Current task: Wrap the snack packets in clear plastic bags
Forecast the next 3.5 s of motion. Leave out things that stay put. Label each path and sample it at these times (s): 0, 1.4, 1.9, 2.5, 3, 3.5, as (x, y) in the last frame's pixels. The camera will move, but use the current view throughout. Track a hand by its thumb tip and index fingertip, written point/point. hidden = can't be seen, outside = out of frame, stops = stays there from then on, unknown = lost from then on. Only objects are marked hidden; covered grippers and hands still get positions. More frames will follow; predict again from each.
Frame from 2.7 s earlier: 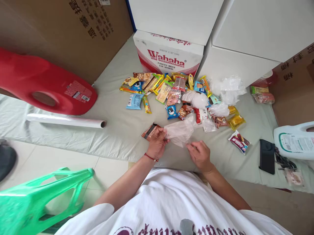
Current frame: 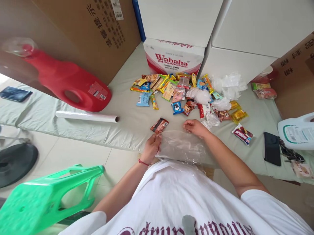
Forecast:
clear plastic bag: (181, 146) (187, 137) (186, 137) (184, 135) (181, 139) (183, 140)
pink snack packet: (178, 95) (178, 95) (178, 95) (179, 93) (180, 136) (180, 136)
left hand: (163, 134)/(161, 140) (181, 142)/(183, 137) (174, 134)/(173, 124) (170, 133)/(169, 123) (168, 131)/(169, 121) (166, 131)/(166, 121)
right hand: (181, 125)/(184, 128) (193, 114)/(188, 109) (201, 145)/(198, 136) (181, 95)/(184, 95) unknown

